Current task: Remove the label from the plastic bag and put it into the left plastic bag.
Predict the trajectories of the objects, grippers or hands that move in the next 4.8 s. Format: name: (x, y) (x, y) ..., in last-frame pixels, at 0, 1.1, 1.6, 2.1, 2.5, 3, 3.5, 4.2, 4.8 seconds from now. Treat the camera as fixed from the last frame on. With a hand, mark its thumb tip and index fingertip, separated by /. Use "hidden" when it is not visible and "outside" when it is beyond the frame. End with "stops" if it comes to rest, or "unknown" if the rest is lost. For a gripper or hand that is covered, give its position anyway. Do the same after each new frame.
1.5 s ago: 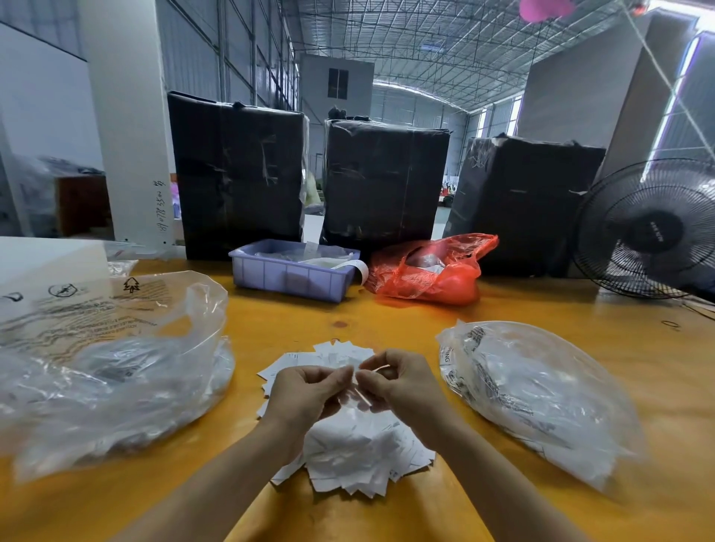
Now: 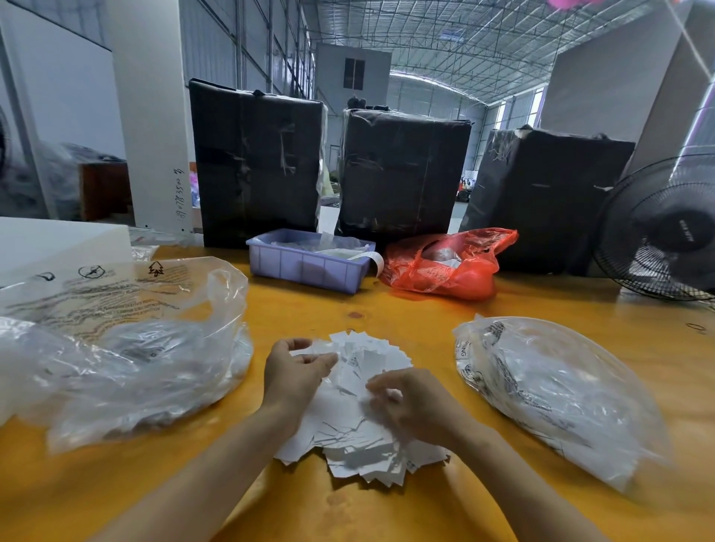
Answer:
small clear plastic sleeve: (326, 363) (354, 374) (353, 367) (367, 380) (367, 379) (364, 375) stops
white printed label: hidden (376, 382) (367, 372) (401, 328) (402, 339) (397, 345) (394, 358) (388, 361) (396, 354)
left hand: (338, 352)/(312, 339) (365, 383)/(354, 335) (362, 343)/(364, 348) (379, 369)/(376, 371) (380, 366)/(376, 368) (376, 350)/(382, 355) (368, 348)/(369, 355) (370, 353)/(376, 357) (371, 353)/(375, 358)
right hand: (368, 398)/(371, 393) (370, 377)/(373, 388) (370, 357)/(367, 377) (394, 329)/(406, 301) (393, 340)/(407, 320) (388, 347)/(402, 335) (384, 363)/(399, 356) (381, 366)/(387, 359) (392, 358)/(397, 351)

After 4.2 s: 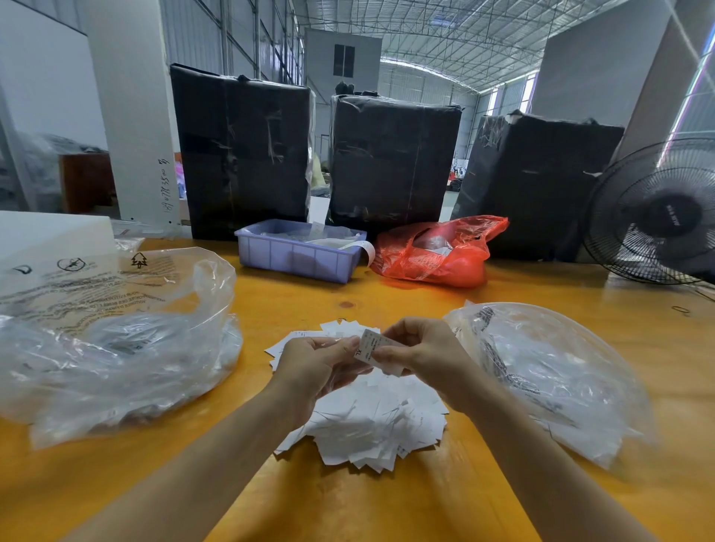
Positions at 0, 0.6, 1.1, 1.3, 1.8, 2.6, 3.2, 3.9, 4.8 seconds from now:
small clear plastic sleeve: (351, 362) (352, 361) (352, 361) (353, 360) (358, 367) (359, 361) (351, 349) (361, 350) (358, 375)
white printed label: (378, 349) (385, 341) (386, 341) (382, 347) (378, 362) (372, 360) (364, 334) (370, 340) (358, 375)
left hand: (360, 340)/(366, 344) (360, 341)/(365, 346) (358, 337)/(365, 345) (360, 339)/(364, 347) (368, 348)/(369, 357) (368, 341)/(372, 341) (362, 326)/(362, 324) (371, 340)/(366, 347) (367, 339)/(374, 352)
right hand: (370, 354)/(376, 346) (382, 345)/(387, 338) (383, 346)/(387, 339) (376, 356)/(381, 346) (368, 374)/(374, 329) (363, 380)/(373, 323) (359, 343)/(362, 309) (376, 349)/(376, 321) (368, 357)/(367, 347)

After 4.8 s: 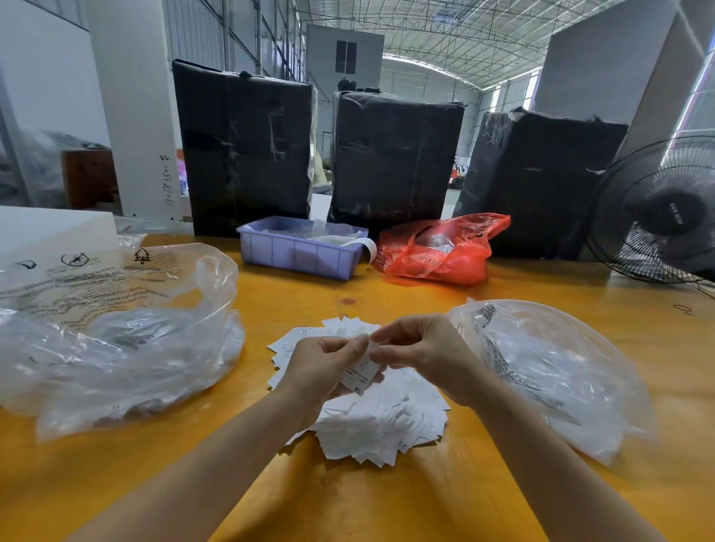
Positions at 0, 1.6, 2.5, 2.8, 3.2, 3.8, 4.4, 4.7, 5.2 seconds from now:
small clear plastic sleeve: hidden hidden hidden hidden (491, 294) (375, 349) (362, 360) (358, 364) (352, 370)
left hand: (369, 335)/(376, 348) (268, 285)/(270, 268) (348, 374)/(359, 369) (348, 371)/(360, 367) (375, 350)/(372, 347) (360, 357)/(363, 359) (364, 346)/(363, 345) (357, 351)/(355, 353) (359, 357)/(348, 361)
right hand: (369, 353)/(369, 343) (483, 383)/(508, 378) (535, 342)/(540, 339) (505, 360)/(524, 370) (477, 310)/(480, 291) (377, 352)/(377, 331) (361, 357)/(362, 339) (361, 365)/(361, 345) (358, 384)/(369, 355)

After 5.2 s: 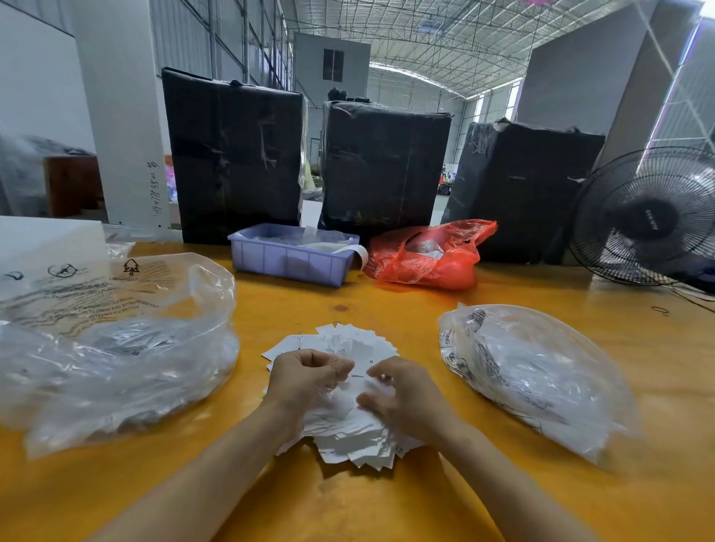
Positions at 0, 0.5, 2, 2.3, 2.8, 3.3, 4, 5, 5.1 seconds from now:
small clear plastic sleeve: (349, 377) (345, 368) (333, 367) (336, 369) (340, 376) (361, 383) (359, 386) (352, 384) (354, 386)
white printed label: hidden hidden (367, 394) (378, 366) (374, 362) (408, 349) (403, 344) (385, 360) (385, 363)
left hand: (356, 364)/(344, 368) (357, 343)/(355, 344) (324, 348)/(331, 353) (325, 353)/(328, 352) (340, 359)/(346, 360) (361, 370)/(365, 370) (362, 372)/(368, 372) (354, 364)/(360, 370) (356, 367)/(362, 372)
right hand: (354, 390)/(364, 361) (335, 382)/(344, 388) (368, 391)/(355, 395) (385, 367)/(387, 376) (380, 363)/(394, 346) (391, 354)/(393, 350) (384, 352)/(388, 344) (365, 378)/(367, 369) (366, 383)/(366, 373)

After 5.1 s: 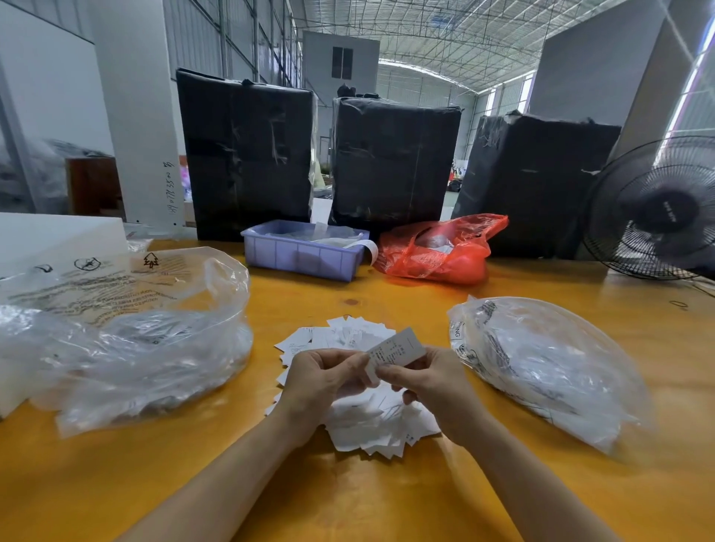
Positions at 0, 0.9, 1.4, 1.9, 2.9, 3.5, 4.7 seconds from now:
white printed label: (394, 352) (399, 336) (397, 336) (394, 342) (399, 343) (394, 350) (404, 345)
left hand: (367, 356)/(372, 361) (374, 358)/(381, 365) (371, 358)/(383, 365) (361, 351)/(369, 353) (371, 367)/(363, 355) stops
right hand: (376, 371)/(377, 362) (385, 345)/(391, 335) (382, 345)/(390, 335) (378, 351)/(383, 340) (381, 353)/(385, 343) (376, 358)/(379, 349) (383, 348)/(388, 341)

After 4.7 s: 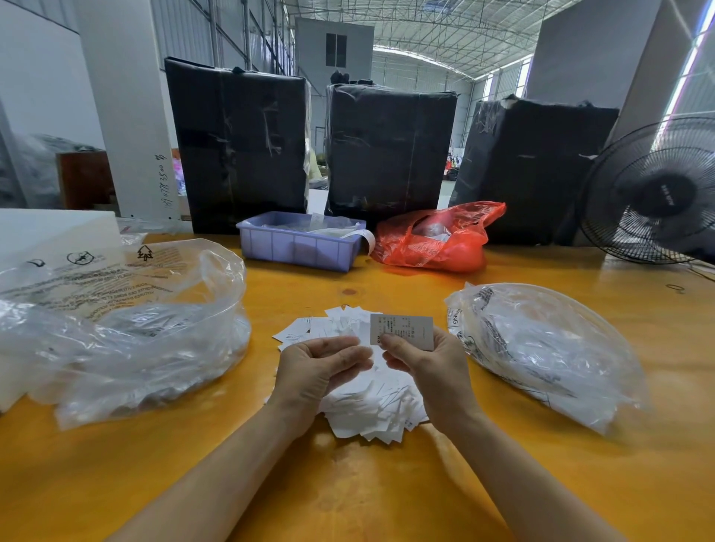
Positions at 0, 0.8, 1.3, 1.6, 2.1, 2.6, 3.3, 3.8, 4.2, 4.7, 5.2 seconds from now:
small clear plastic sleeve: (362, 356) (361, 358) (362, 361) (344, 358) (355, 355) (358, 356) (357, 359) (355, 365) (355, 373) (349, 364) (352, 361)
white printed label: (401, 332) (389, 340) (380, 343) (355, 349) (392, 328) (392, 331) (382, 351) (381, 348) (371, 363) (353, 357) (354, 357)
left hand: (365, 355)/(359, 342) (363, 355)/(360, 341) (366, 351)/(364, 342) (349, 332)/(357, 343) (358, 344)/(357, 338) (361, 349)/(359, 342) (359, 347)/(357, 339) (361, 338)/(367, 350) (362, 340)/(367, 352) (354, 323)/(362, 334) (348, 310)/(367, 333)
right hand: (381, 336)/(385, 328) (372, 346)/(374, 335) (378, 343)/(391, 315) (374, 342)/(368, 328) (395, 323)/(397, 324) (383, 339)/(394, 331) (368, 361)/(381, 348) (376, 343)/(382, 331) (368, 352)/(368, 352) (367, 339)/(371, 305) (375, 337)/(370, 329)

